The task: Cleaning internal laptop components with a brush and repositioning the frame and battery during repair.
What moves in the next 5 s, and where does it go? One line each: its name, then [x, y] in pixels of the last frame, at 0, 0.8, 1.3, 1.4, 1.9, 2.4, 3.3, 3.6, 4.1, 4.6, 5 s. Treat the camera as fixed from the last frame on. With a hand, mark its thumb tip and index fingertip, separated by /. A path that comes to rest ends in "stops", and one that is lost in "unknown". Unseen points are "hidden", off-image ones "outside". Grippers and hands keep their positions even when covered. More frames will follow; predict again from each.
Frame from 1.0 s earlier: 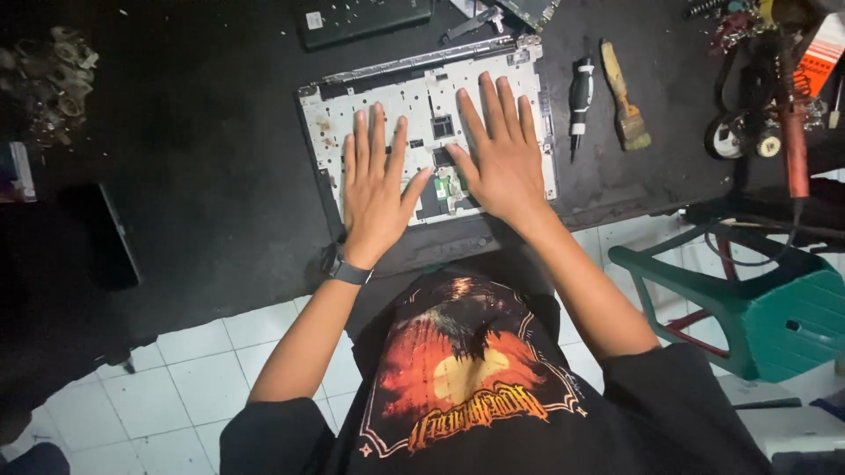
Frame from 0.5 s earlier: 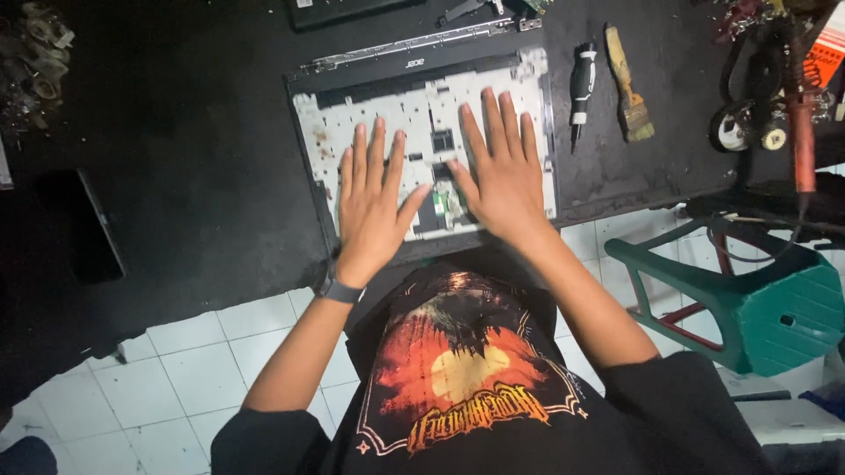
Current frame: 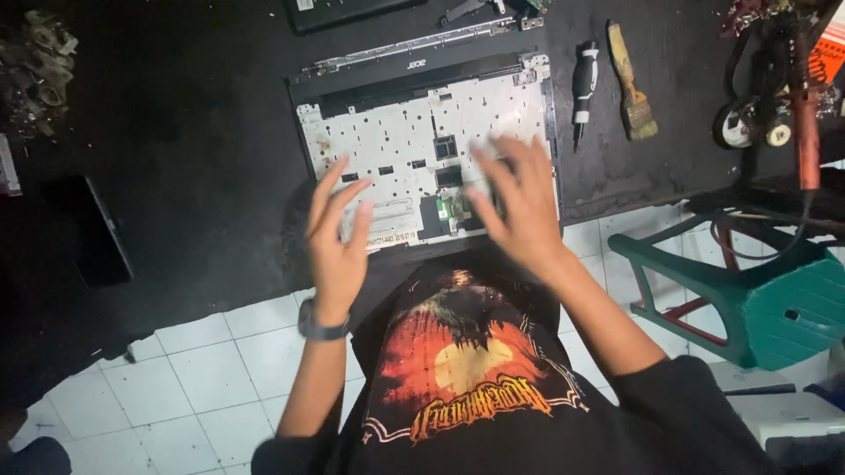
white perforated metal keyboard backplate: [426, 160] [432, 172] [438, 203] [437, 205] [379, 189] [242, 250] [399, 139] [414, 139] [412, 145] [417, 142] [370, 136]
wooden-handled paintbrush: [630, 83] [630, 83] [630, 83] [630, 83] [630, 83] [631, 96] [617, 91] [492, 126] [415, 72] [320, 130] [503, 144]
left hand: [371, 204]/[374, 179] [346, 254]/[356, 243] [323, 268]/[342, 254] [346, 265]/[333, 253] [284, 265]/[288, 241] [164, 301]/[176, 260] [326, 216]/[343, 231] [336, 209]/[350, 192] [344, 213]/[356, 199] [346, 219]/[346, 194] [310, 218]/[323, 196]
right hand: [465, 194]/[465, 155] [439, 253]/[442, 243] [421, 287]/[436, 272] [420, 291]/[434, 273] [640, 137]/[627, 150] [627, 124]/[620, 140] [605, 90]/[607, 85] [481, 138]/[487, 126] [410, 112]/[396, 104] [318, 141]/[319, 128] [504, 141]/[521, 125]

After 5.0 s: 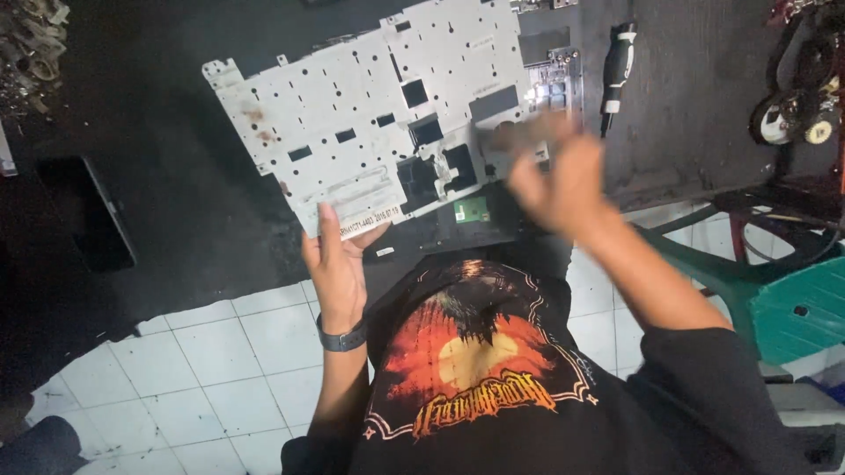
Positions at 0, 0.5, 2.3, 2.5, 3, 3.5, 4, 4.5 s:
white perforated metal keyboard backplate: [385, 121] [374, 120] [395, 135] [394, 135] [392, 134] [390, 138] [397, 131] [377, 147]
wooden-handled paintbrush: [528, 132] [529, 138] outside [509, 83] [548, 136] [411, 150] [249, 161] hidden
left hand: [323, 211]/[335, 186] [317, 209]/[327, 184] [341, 224]/[322, 196] [342, 223]/[319, 202] [338, 224]/[323, 201] [310, 230]/[315, 200] [345, 238]/[321, 218] [324, 238]/[307, 210]
right hand: [530, 130]/[551, 114] [508, 155]/[516, 157] [496, 14]/outside [503, 95]/[504, 90] [520, 153]/[531, 148] [384, 183]/[389, 177] [251, 185]/[249, 161] unknown

